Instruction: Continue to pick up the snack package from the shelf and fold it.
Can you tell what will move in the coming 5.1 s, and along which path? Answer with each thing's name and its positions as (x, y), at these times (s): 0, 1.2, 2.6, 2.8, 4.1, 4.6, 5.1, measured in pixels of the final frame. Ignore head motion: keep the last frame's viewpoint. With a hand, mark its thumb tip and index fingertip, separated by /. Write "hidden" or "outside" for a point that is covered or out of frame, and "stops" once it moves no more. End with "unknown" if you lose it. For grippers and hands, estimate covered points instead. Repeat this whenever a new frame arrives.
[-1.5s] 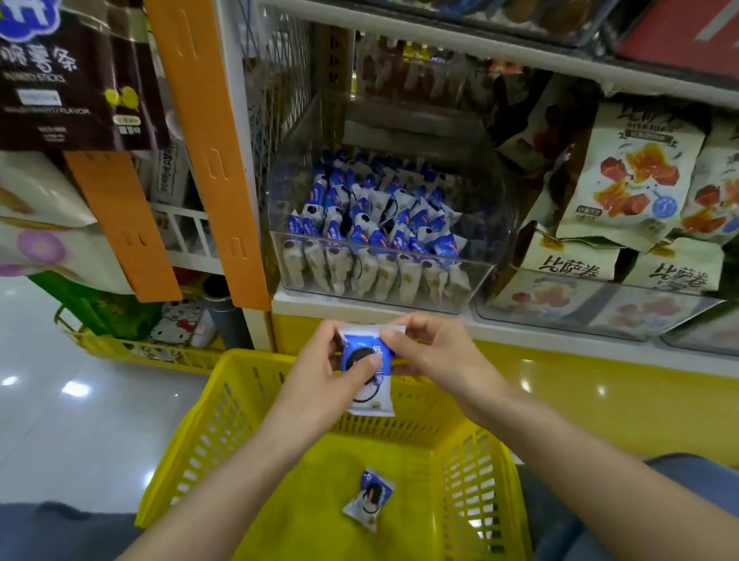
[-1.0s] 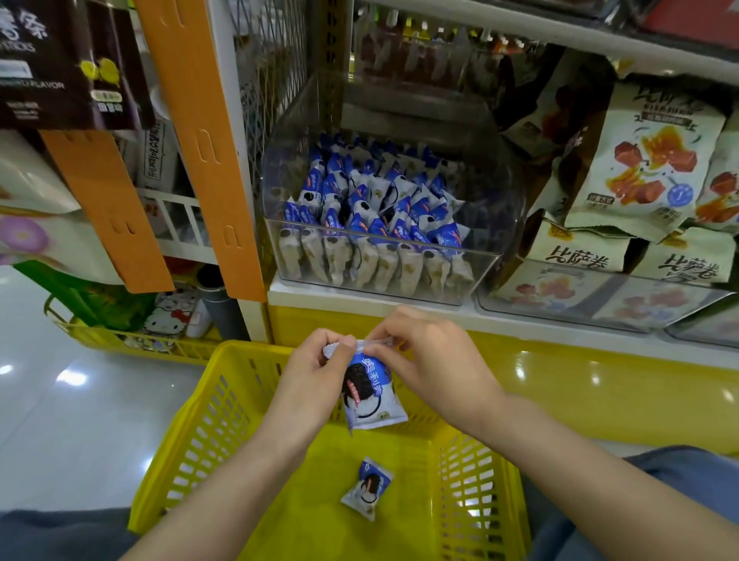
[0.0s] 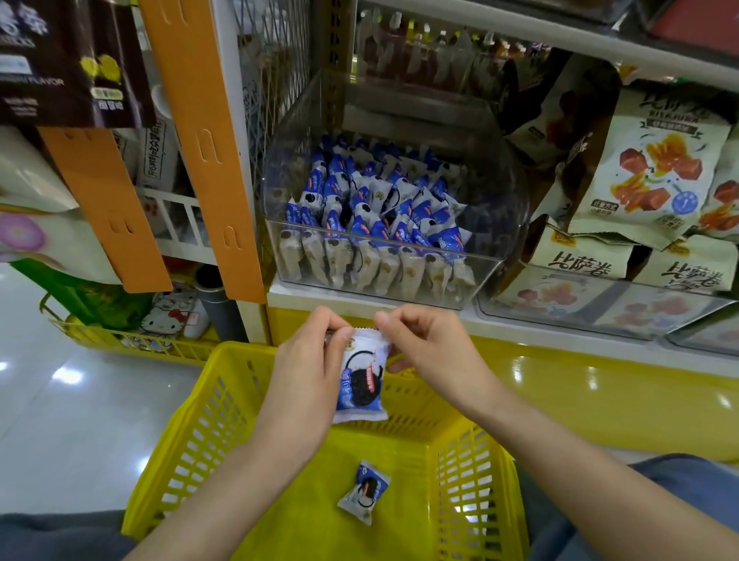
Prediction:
blue and white cookie packet: (360, 375) (368, 317) (366, 336) (366, 333) (375, 326) (376, 325) (364, 328)
left hand: (350, 325)/(352, 345) (329, 304)/(342, 309) (377, 326)/(379, 323) (358, 312)/(374, 305) (368, 339)/(364, 276) (357, 322)/(368, 284) (346, 318)/(356, 269)
right hand: (371, 316)/(370, 338) (389, 336)/(390, 315) (389, 300)/(381, 305) (374, 315)/(388, 291) (383, 312)/(386, 305) (371, 323)/(378, 308) (358, 329)/(373, 315)

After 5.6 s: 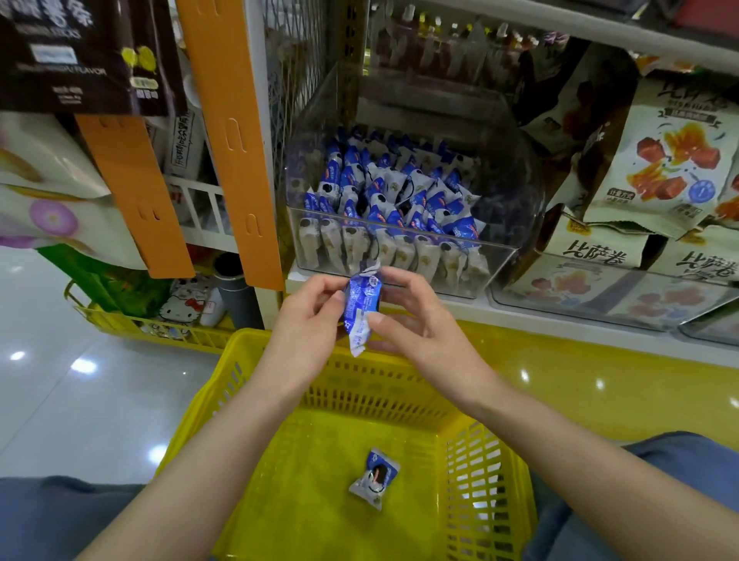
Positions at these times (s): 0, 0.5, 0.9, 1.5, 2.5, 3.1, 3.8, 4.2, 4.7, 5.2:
blue and white cookie packet: (361, 308) (342, 315) (313, 293) (304, 243) (333, 219) (358, 244) (437, 134) (396, 182) (378, 194) hidden
blue and white cookie packet: hidden hidden hidden hidden (414, 175) (391, 273) (317, 246) (307, 241) (317, 235) (346, 256)
left hand: (343, 285)/(367, 282) (321, 278)/(335, 285) (291, 261)/(307, 266) (297, 234)/(300, 223) (329, 214)/(312, 200) (344, 239)/(360, 221) (318, 242)/(324, 232) (308, 232)/(308, 223) (316, 224)/(317, 214) (347, 247)/(346, 237)
right hand: (366, 315)/(371, 270) (321, 331)/(336, 296) (310, 310)/(318, 282) (421, 165)/(417, 159) (411, 172)/(414, 153) (382, 238)/(372, 201) (439, 121)/(443, 125) (399, 185)/(416, 184) (373, 188)/(397, 203) (359, 197)/(353, 203)

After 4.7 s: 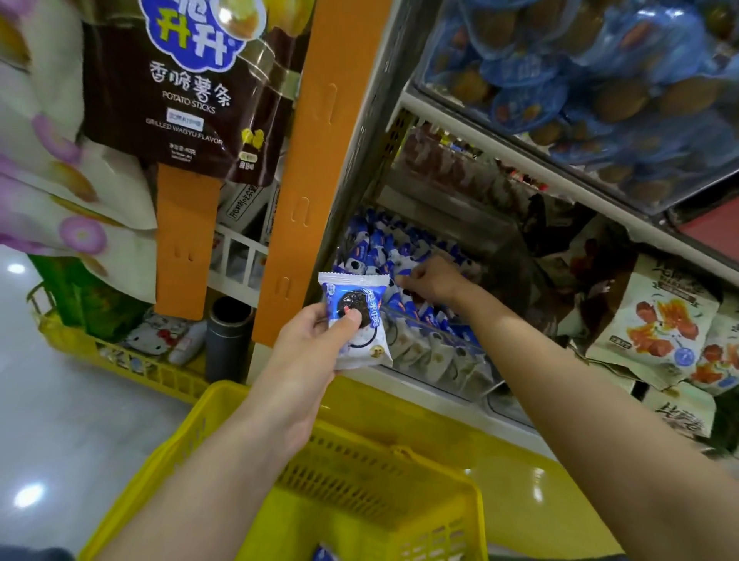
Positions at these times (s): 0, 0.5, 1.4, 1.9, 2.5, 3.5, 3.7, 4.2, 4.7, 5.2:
blue and white cookie packet: (357, 319) (379, 345) (403, 450) (411, 393) (413, 453) (408, 373) (409, 373) (425, 401) (415, 408) (395, 404)
left hand: (360, 309)/(360, 298) (383, 337)/(379, 324) (408, 395)/(415, 410) (387, 367)/(387, 370) (409, 400)/(415, 410) (397, 378)/(411, 382) (391, 373)/(405, 367) (429, 409)/(420, 377) (398, 394)/(418, 383) (378, 371)/(393, 393)
right hand: (396, 274)/(416, 294) (405, 294)/(396, 297) (413, 411)/(412, 412) (422, 416)/(430, 398) (417, 400)/(421, 413) (413, 426)/(407, 412) (444, 386)/(448, 382) (432, 388)/(423, 383) (412, 399)/(425, 387) (399, 400)/(409, 390)

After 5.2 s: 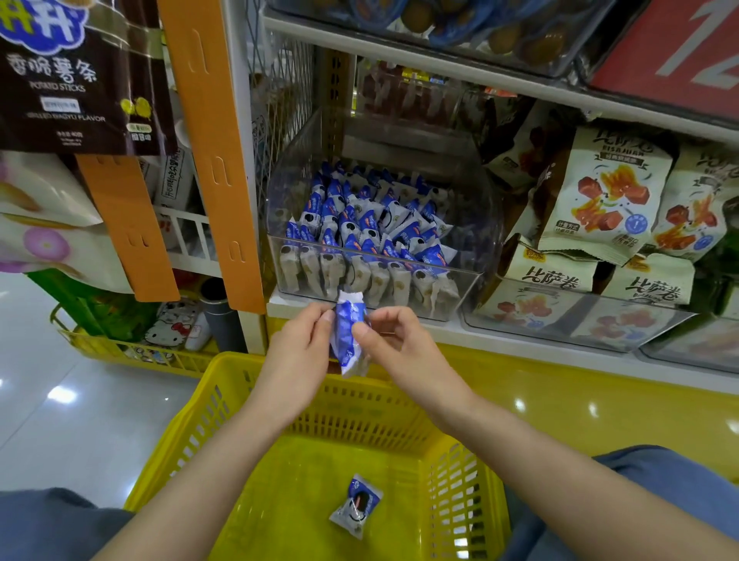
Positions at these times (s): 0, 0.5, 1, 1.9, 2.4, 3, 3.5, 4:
blue and white cookie packet: (350, 332) (361, 323) (419, 197) (404, 209) hidden hidden hidden hidden
blue and white cookie packet: hidden hidden hidden hidden (411, 227) (395, 166) (368, 337) (383, 328)
left hand: (330, 307)/(348, 323) (356, 317)/(362, 302) (346, 235)/(344, 233) (341, 241)/(335, 259) (341, 237)/(338, 258) (340, 224)/(351, 220) (362, 301)/(373, 308) (386, 314)/(387, 316)
right hand: (350, 328)/(362, 318) (368, 314)/(355, 314) (421, 186)/(436, 179) (400, 184)/(402, 199) (405, 221)/(413, 227) (404, 136)/(408, 125) (369, 299)/(368, 303) (395, 289)/(394, 296)

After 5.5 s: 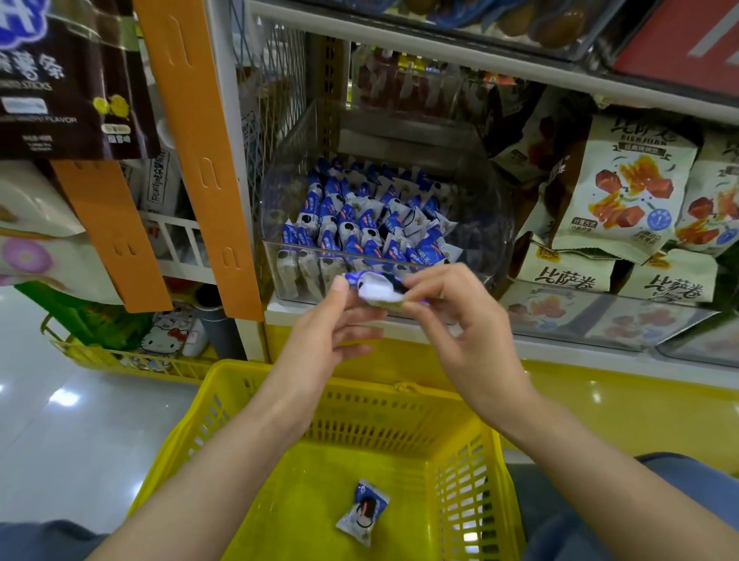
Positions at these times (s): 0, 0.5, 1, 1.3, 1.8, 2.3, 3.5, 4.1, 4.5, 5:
blue and white cookie packet: (376, 287) (370, 303) (390, 311) (388, 316) (378, 332) (375, 309) (338, 266) (324, 259) (321, 252) (324, 245)
blue and white cookie packet: hidden hidden hidden hidden hidden hidden hidden hidden (424, 210) (374, 233)
left hand: (346, 280)/(386, 293) (365, 293)/(369, 278) (390, 329)/(385, 285) (371, 321)/(374, 290) (365, 321)/(356, 314) (354, 291)/(374, 303) (351, 274)/(336, 250) (339, 267)/(325, 248) (332, 255)/(323, 243) (319, 251)/(341, 237)
right hand: (404, 301)/(399, 298) (392, 304)/(389, 278) (388, 310)/(394, 298) (370, 324)/(392, 300) (362, 339)/(381, 316) (384, 301)/(376, 269) (415, 239)/(417, 239) (417, 229)/(431, 235) (428, 190)/(433, 175) (359, 228)/(374, 200)

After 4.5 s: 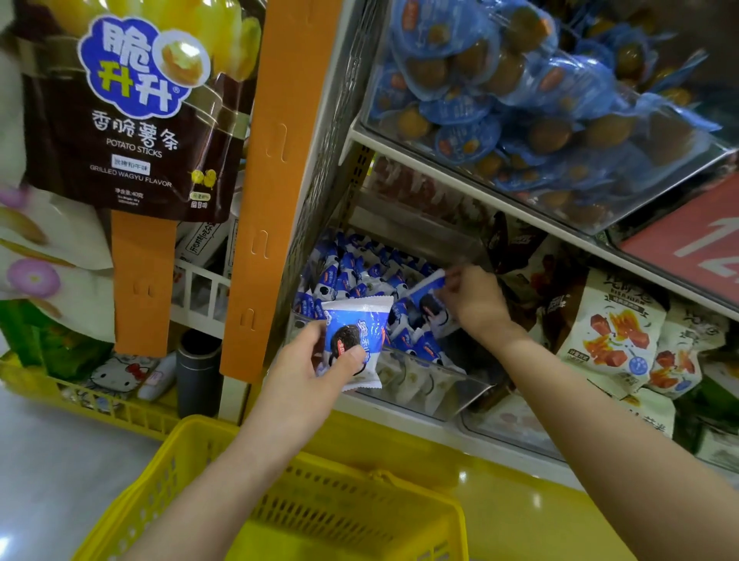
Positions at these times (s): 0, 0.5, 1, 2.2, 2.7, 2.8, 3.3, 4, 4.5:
blue and white cookie packet: (353, 340) (363, 337) (372, 367) (423, 311) hidden hidden hidden hidden hidden
blue and white cookie packet: (431, 303) (406, 332) (390, 405) (348, 351) (352, 357) (356, 361) (382, 431) (399, 402) (382, 437)
left hand: (362, 344)/(357, 332) (363, 346)/(376, 330) (388, 374)/(377, 349) (346, 336)/(341, 321) (350, 340)/(337, 320) (356, 347)/(350, 331) (387, 402)/(386, 402) (393, 419)/(378, 390) (372, 396)/(380, 403)
right hand: (438, 287)/(443, 274) (393, 325)/(411, 302) (384, 362)/(377, 361) (413, 311)/(419, 317) (408, 300)/(415, 301) (413, 294)/(410, 293) (395, 393)/(393, 398) (430, 382)/(433, 389) (386, 418)/(389, 392)

